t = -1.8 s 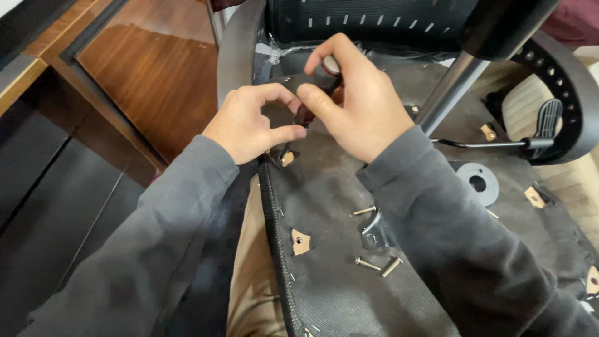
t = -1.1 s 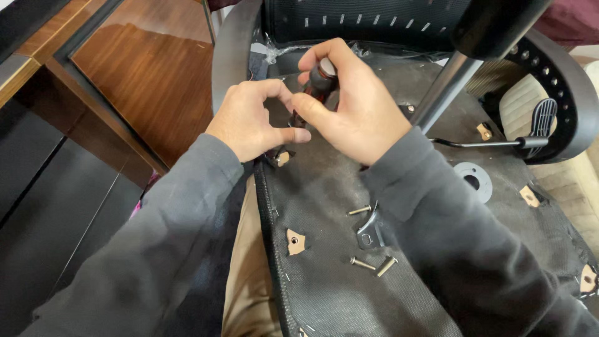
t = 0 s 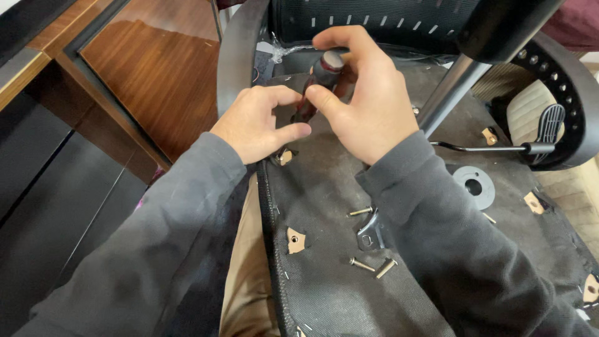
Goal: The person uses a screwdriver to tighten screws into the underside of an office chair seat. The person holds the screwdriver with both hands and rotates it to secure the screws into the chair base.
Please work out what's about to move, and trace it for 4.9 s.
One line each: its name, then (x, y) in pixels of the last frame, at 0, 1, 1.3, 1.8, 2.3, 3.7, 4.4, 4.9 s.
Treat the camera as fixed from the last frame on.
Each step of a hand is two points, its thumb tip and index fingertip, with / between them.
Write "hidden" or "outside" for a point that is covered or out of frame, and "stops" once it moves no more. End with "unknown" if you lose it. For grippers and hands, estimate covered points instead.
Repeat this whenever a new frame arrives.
left hand: (309, 132)/(304, 107) (304, 133)/(291, 113) (310, 132)/(296, 100) (303, 132)/(297, 109) (306, 131)/(305, 104) (303, 140)/(306, 117) (318, 131)/(314, 105) (311, 136)/(306, 115)
right hand: (315, 91)/(321, 50) (300, 82)/(313, 43) (297, 93)/(302, 44) (312, 87)/(319, 43) (319, 84)/(326, 41) (309, 83)/(325, 55) (312, 86)/(329, 44) (310, 86)/(327, 47)

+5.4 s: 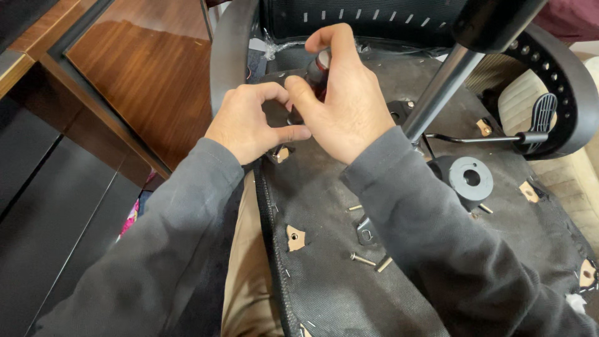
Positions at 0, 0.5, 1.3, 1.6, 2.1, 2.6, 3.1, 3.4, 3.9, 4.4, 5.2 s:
left hand: (309, 135)/(289, 113) (306, 126)/(296, 101) (298, 125)/(295, 103) (297, 121)/(305, 102) (298, 126)/(298, 105) (297, 129)/(290, 107) (304, 129)/(297, 111) (304, 128)/(291, 105) (302, 128)/(292, 101) (307, 125)/(303, 101) (309, 131)/(297, 110)
right hand: (295, 83)/(315, 46) (289, 82)/(306, 49) (288, 80)/(299, 60) (298, 77)/(308, 45) (300, 79)/(307, 47) (289, 82)/(300, 58) (292, 83)/(300, 52) (289, 86)/(301, 52) (293, 89)/(306, 58) (299, 86)/(309, 55) (293, 84)/(312, 55)

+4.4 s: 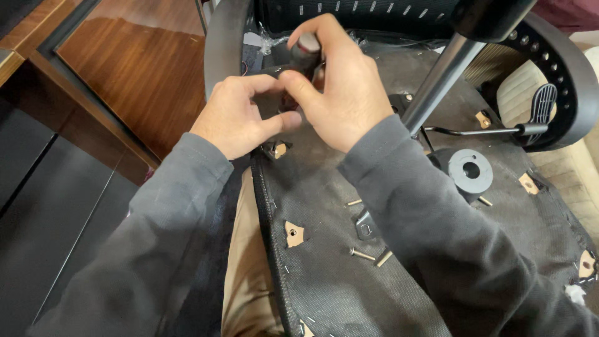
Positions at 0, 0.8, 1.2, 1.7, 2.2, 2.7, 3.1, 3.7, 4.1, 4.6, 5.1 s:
left hand: (299, 118)/(295, 94) (302, 124)/(289, 103) (293, 120)/(288, 98) (300, 127)/(292, 99) (294, 119)/(299, 100) (300, 119)/(293, 97) (297, 121)/(283, 97) (287, 119)/(284, 99) (286, 120)/(281, 97) (288, 119)/(287, 105) (292, 119)/(280, 99)
right hand: (290, 78)/(299, 46) (284, 75)/(302, 46) (288, 72)/(305, 45) (291, 72)/(306, 53) (292, 79)/(303, 43) (284, 81)/(300, 63) (283, 83)/(297, 52) (287, 75)/(298, 38) (281, 75)/(290, 35) (286, 71)/(286, 30) (274, 72)/(277, 32)

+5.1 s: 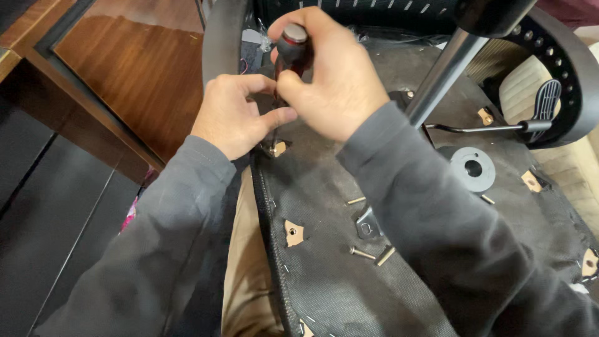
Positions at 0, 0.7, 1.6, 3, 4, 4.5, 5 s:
right hand: (274, 69)/(276, 28) (282, 73)/(290, 34) (278, 73)/(282, 37) (286, 65)/(290, 24) (283, 81)/(281, 52) (281, 74)/(283, 36) (270, 84)/(265, 47)

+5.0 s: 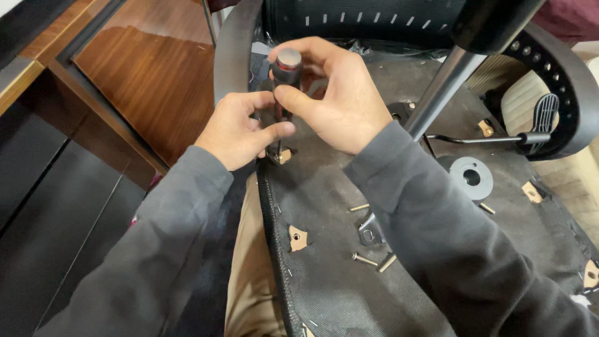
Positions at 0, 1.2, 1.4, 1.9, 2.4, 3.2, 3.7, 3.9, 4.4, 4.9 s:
red and black screwdriver: (284, 105) (297, 108) (295, 109) (299, 106) (297, 108) (299, 107) (296, 107) (298, 101) (292, 103) (290, 105)
left hand: (292, 130)/(290, 113) (296, 133)/(294, 115) (302, 136)/(301, 114) (298, 131)/(297, 117) (303, 138)/(293, 113) (302, 133)/(297, 107) (297, 135)/(285, 110) (298, 133)/(293, 99) (298, 129)/(289, 109) (297, 128)/(291, 105)
right hand: (278, 93)/(274, 58) (301, 91)/(288, 55) (298, 94)/(294, 58) (297, 92)/(311, 66) (291, 95)/(289, 65) (295, 89)/(295, 61) (295, 91)/(305, 61) (302, 84)/(310, 48) (290, 91)/(284, 53) (281, 94)/(285, 64)

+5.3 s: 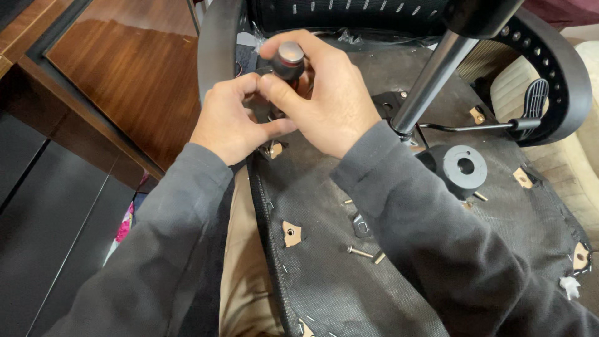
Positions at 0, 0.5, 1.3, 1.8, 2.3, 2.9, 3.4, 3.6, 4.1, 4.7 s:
left hand: (295, 123)/(280, 99) (290, 118)/(282, 111) (283, 122)/(287, 103) (288, 120)/(278, 98) (286, 128)/(285, 108) (283, 126)/(285, 107) (287, 128)/(279, 108) (285, 123)/(290, 108) (287, 126)/(278, 104) (288, 123)/(291, 106)
right hand: (270, 87)/(272, 48) (265, 74)/(271, 49) (278, 85)/(278, 51) (280, 88)/(288, 55) (276, 95)/(276, 65) (282, 93)/(280, 59) (277, 87)/(277, 55) (288, 83)/(287, 44) (279, 88)/(281, 63) (288, 87)/(280, 44)

